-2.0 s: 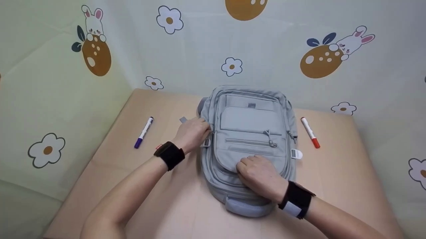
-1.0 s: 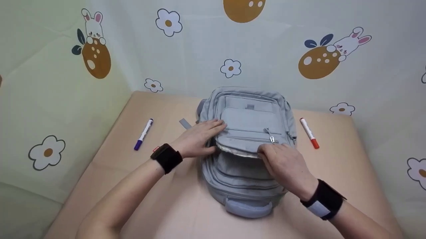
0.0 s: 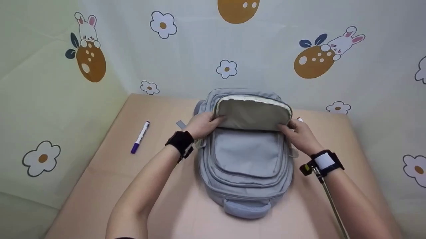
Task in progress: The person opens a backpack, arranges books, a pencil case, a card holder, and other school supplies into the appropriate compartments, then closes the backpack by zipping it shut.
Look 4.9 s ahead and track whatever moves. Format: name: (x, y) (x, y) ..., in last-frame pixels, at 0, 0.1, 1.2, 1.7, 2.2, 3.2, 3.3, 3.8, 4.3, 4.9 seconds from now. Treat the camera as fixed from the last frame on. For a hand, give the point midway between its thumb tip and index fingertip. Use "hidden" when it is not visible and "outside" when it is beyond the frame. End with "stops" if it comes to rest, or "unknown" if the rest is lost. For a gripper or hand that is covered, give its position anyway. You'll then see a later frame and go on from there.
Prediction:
white marker with red cap: (300, 120) (300, 120) (300, 120) (304, 131) (308, 111) (271, 132) (269, 131) (272, 135) stops
left hand: (216, 123) (216, 122) (219, 116) (218, 116) (218, 116) (218, 117) (218, 117) (218, 117) (217, 118) (207, 120)
right hand: (275, 125) (275, 123) (300, 128) (308, 144) (309, 126) (273, 140) (271, 138) (289, 123) (274, 118) (276, 120)

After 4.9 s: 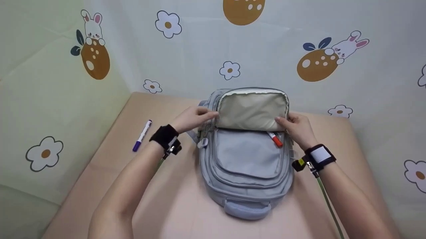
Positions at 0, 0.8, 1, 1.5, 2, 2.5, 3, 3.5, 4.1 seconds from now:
white marker with purple cap: (142, 135) (148, 128) (157, 123) (230, 136) (245, 134) (233, 132) (221, 133) (233, 133) (233, 133)
left hand: (209, 120) (141, 138) (153, 132) (222, 138) (235, 139) (240, 137) (235, 140) (222, 126) (212, 129)

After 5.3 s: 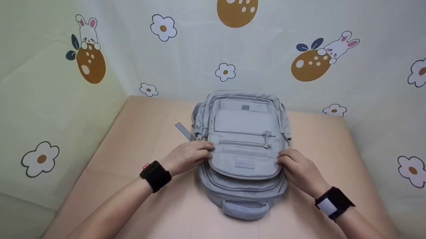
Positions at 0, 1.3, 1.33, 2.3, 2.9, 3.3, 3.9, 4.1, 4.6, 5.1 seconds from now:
left hand: (206, 160) (204, 136) (204, 136) (203, 142) (205, 159) (204, 162) (203, 163) (203, 163) (206, 172) (212, 179)
right hand: (278, 164) (249, 165) (245, 165) (214, 163) (216, 164) (216, 164) (254, 182) (260, 182) stops

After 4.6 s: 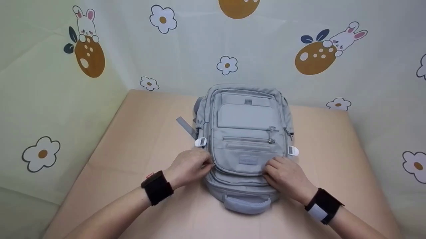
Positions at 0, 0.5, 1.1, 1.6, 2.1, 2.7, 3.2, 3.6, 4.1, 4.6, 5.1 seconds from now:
left hand: (207, 167) (213, 174) (213, 174) (217, 177) (240, 181) (235, 177) (216, 166) stops
right hand: (262, 175) (263, 176) (281, 167) (278, 166) (277, 166) (277, 166) (278, 166) (253, 185) (248, 179) (268, 179) (285, 175)

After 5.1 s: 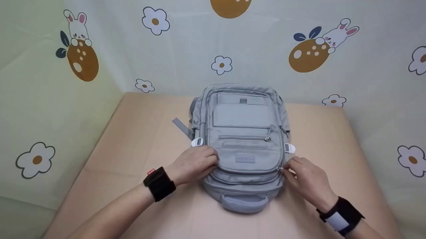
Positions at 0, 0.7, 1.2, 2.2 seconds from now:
left hand: (214, 166) (249, 174) (243, 173) (243, 174)
right hand: (282, 173) (282, 173) (283, 170) (282, 136)

